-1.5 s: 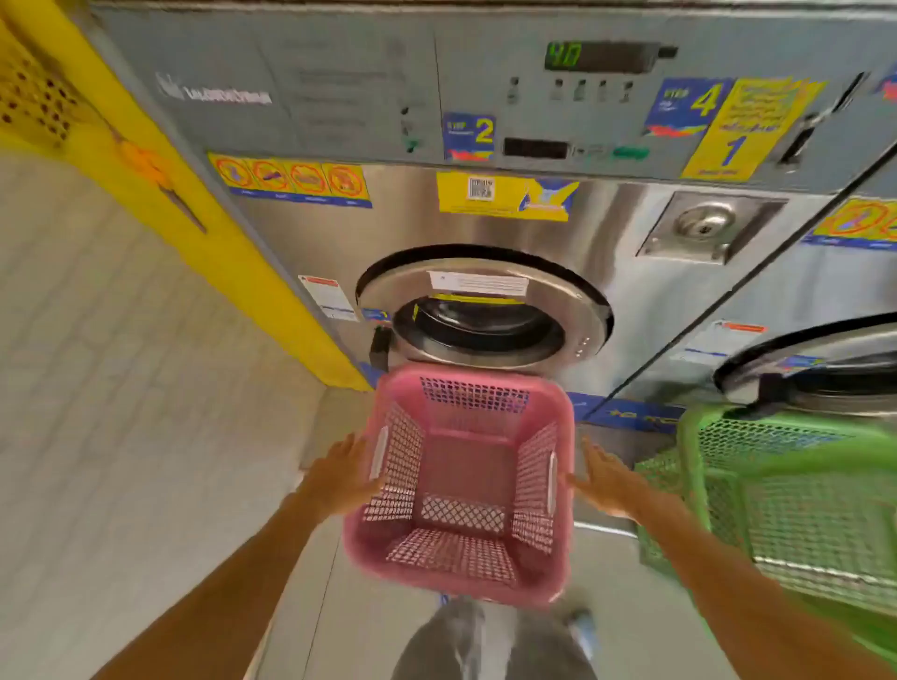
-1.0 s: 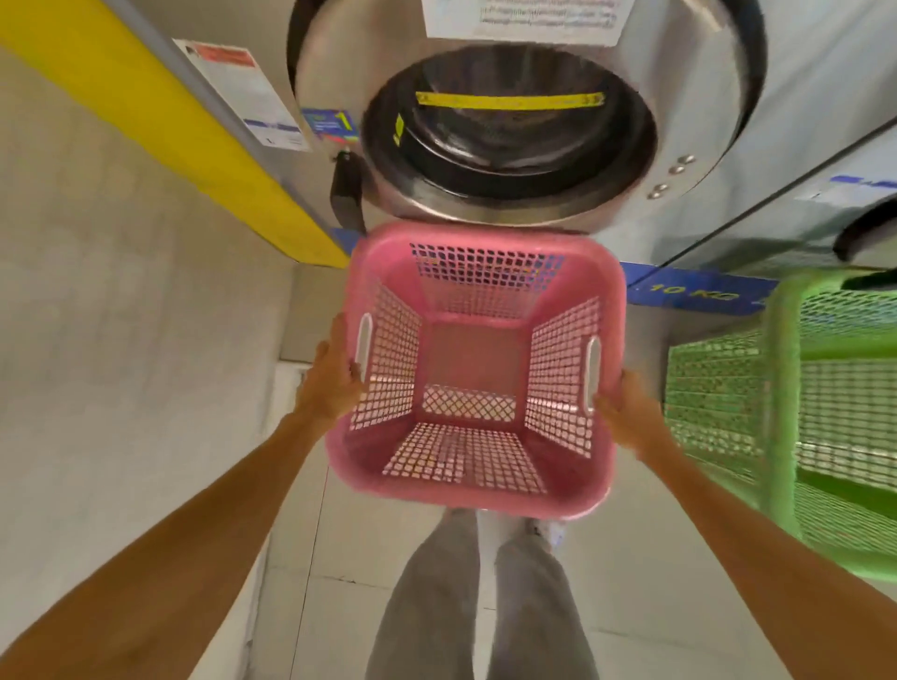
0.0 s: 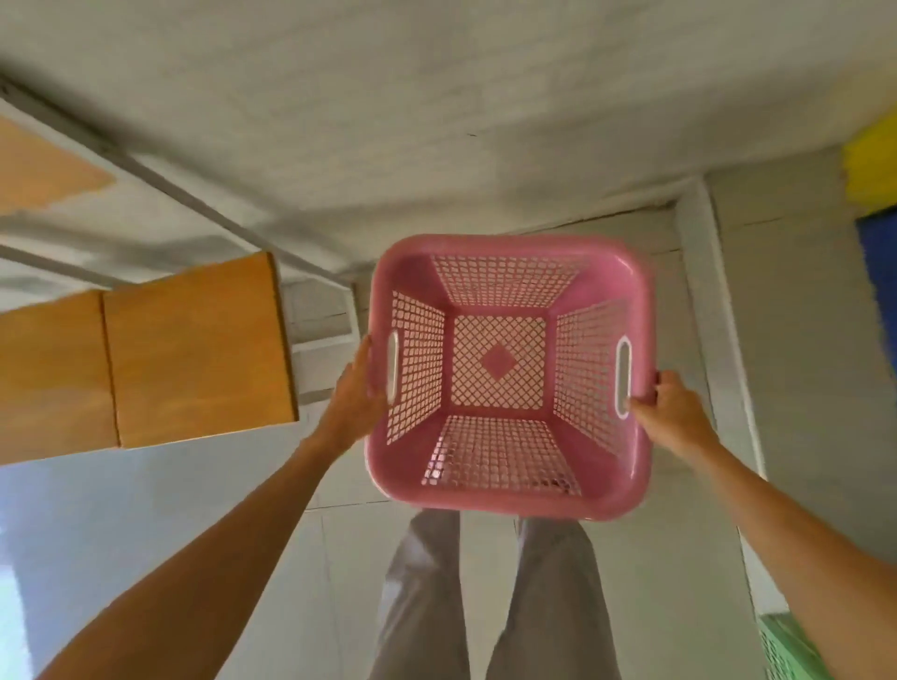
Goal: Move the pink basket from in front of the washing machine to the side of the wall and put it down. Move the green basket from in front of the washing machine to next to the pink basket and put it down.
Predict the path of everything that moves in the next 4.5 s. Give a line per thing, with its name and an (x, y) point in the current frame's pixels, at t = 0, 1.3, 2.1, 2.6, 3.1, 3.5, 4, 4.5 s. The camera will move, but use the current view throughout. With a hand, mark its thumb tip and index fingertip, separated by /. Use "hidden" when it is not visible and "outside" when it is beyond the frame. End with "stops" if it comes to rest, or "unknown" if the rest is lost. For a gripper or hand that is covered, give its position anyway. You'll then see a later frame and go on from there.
pink laundry basket: (509, 376) (384, 297) (504, 360) stops
green laundry basket: (795, 651) (795, 651) (795, 651) (795, 651) (795, 651) (795, 651) (821, 670) outside
left hand: (415, 365)/(397, 331) (297, 313)/(281, 286) (564, 626)/(596, 442) outside outside outside outside outside
right hand: (631, 401)/(646, 388) (447, 304)/(459, 268) outside outside outside outside outside outside

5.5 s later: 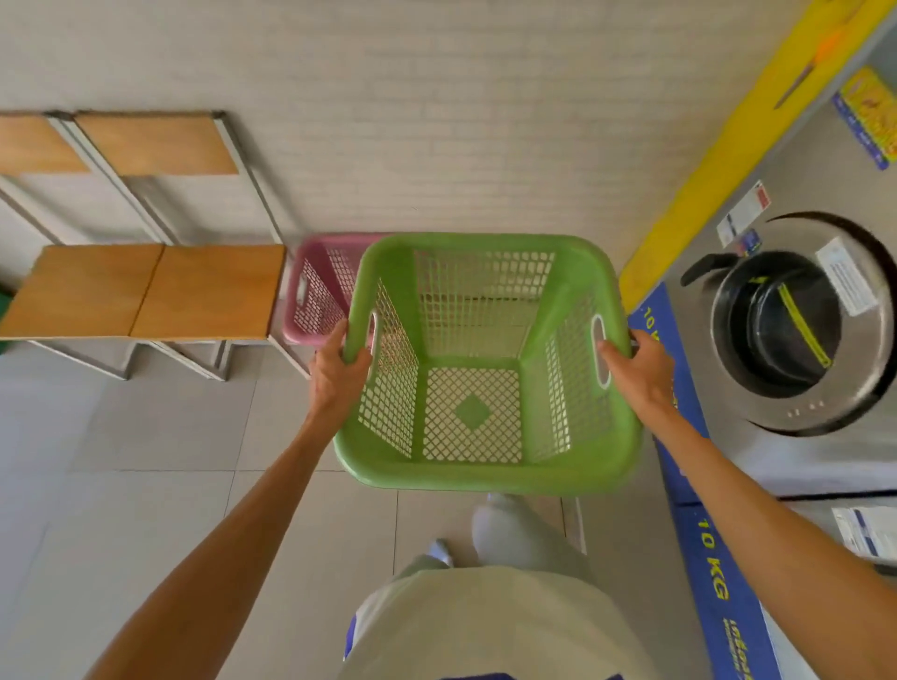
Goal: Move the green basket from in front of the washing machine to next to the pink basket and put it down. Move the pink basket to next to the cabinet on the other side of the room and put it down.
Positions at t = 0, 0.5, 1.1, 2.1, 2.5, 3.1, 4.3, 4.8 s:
pink laundry basket: (322, 290) (322, 290) (322, 290) (322, 290) (361, 298) (356, 295) outside outside
green laundry basket: (486, 365) (510, 267) (501, 283) (496, 283) (496, 283) (496, 283) hidden hidden
left hand: (365, 349)/(357, 321) (420, 249)/(413, 232) (438, 286)/(440, 277) (408, 270)/(399, 256) (308, 268)/(295, 257) (280, 271)/(272, 255) outside outside
right hand: (602, 341)/(609, 341) (595, 242)/(602, 248) (560, 281)/(560, 278) (477, 255)/(493, 243) (399, 270)/(412, 262) (399, 253)/(407, 242) outside outside

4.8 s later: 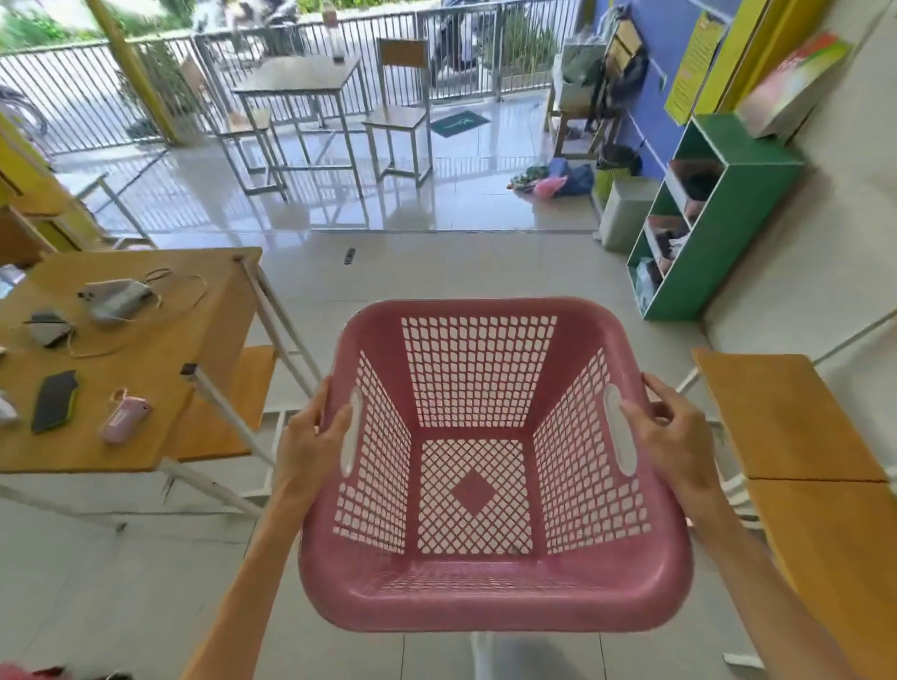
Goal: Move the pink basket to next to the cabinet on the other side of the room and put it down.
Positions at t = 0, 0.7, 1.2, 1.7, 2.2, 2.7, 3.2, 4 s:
pink laundry basket: (491, 465) (543, 270) (593, 212) (685, 249) (690, 314) (692, 354) (701, 337) (716, 343)
left hand: (348, 403)/(330, 368) (469, 172)/(458, 153) (560, 98)/(562, 82) (696, 128)/(711, 113) (702, 212)/(727, 204) (699, 261)/(719, 258) (715, 239)/(727, 239) (747, 146)/(777, 144)
right hand: (626, 398)/(637, 369) (639, 173)/(651, 166) (684, 118)/(700, 123) (789, 172)/(809, 180) (769, 270)/(786, 278) (745, 322)/(752, 325) (746, 292)/(762, 300) (799, 183)/(796, 218)

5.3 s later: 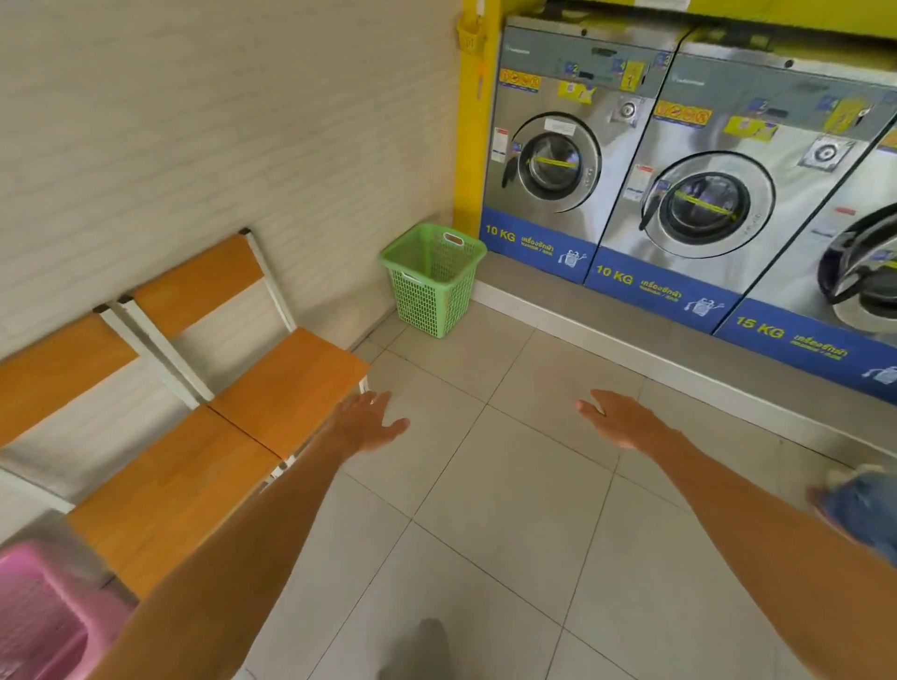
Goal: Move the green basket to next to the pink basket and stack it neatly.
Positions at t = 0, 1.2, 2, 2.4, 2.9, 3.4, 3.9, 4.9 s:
green laundry basket: (433, 278) (433, 278) (433, 278) (433, 278) (438, 256) (434, 241) (484, 325) outside
left hand: (407, 419)/(387, 391) (451, 221)/(431, 220) (432, 226)/(416, 231) (424, 260)/(406, 264) (412, 240)/(397, 243) (461, 217)/(451, 228) (592, 298)/(603, 318) outside
right hand: (578, 402)/(593, 392) (529, 200)/(534, 202) (470, 194)/(471, 194) (455, 227)/(455, 225) (447, 201)/(444, 196) (408, 158)/(390, 157) (428, 230)/(405, 234) outside

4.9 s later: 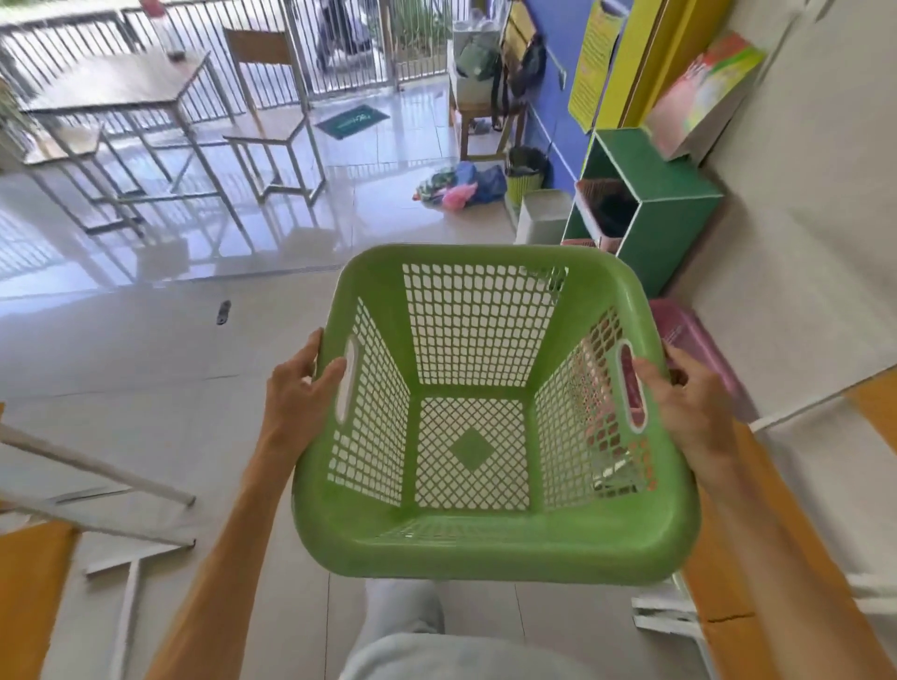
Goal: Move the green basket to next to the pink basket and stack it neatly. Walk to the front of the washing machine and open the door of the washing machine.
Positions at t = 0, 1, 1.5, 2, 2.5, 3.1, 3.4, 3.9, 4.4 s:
green laundry basket: (491, 416) (694, 276) (656, 347) (640, 367) (650, 386) (650, 386) hidden hidden hidden
left hand: (339, 358)/(343, 323) (662, 188)/(678, 162) (644, 274)/(659, 262) (629, 301)/(641, 289) (703, 255)/(716, 257) outside outside unknown
right hand: (639, 356)/(647, 337) (796, 290)/(817, 289) (712, 367)/(727, 375) (685, 391)/(687, 401) (762, 338)/(758, 375) outside outside unknown

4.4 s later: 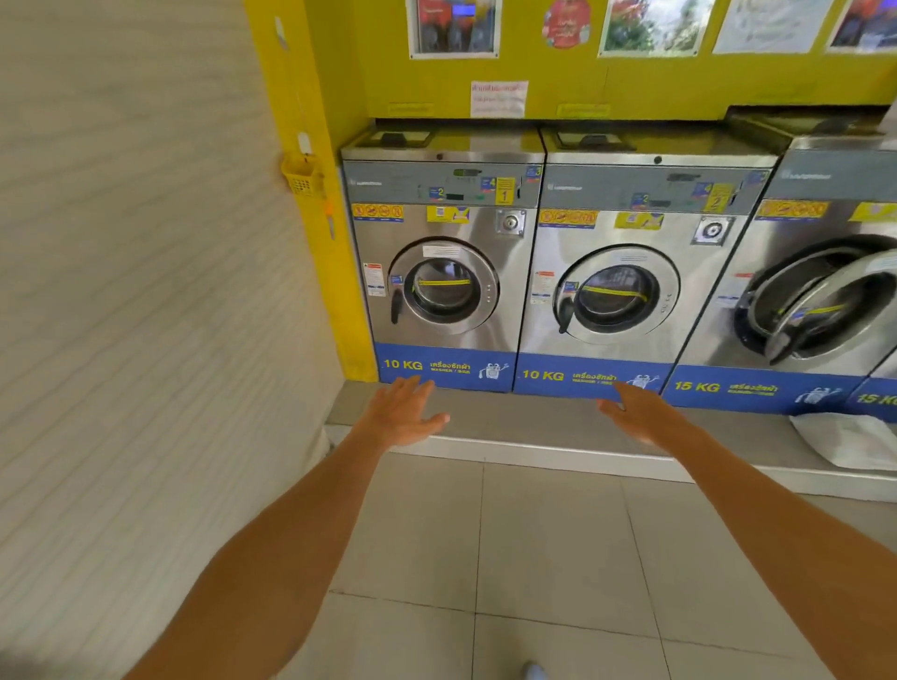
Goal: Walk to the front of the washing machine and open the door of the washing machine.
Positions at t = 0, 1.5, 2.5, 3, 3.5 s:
round steel washing machine door: (617, 293) (616, 285) (626, 302) (660, 315) (681, 323)
left hand: (448, 416)/(428, 382) (536, 293)/(530, 279) (537, 288)/(534, 266) (539, 275)/(535, 256) (537, 270)/(533, 251)
right hand: (600, 402)/(617, 383) (563, 307)/(569, 308) (582, 330)/(584, 321) (642, 327)/(653, 338) (687, 336)/(703, 343)

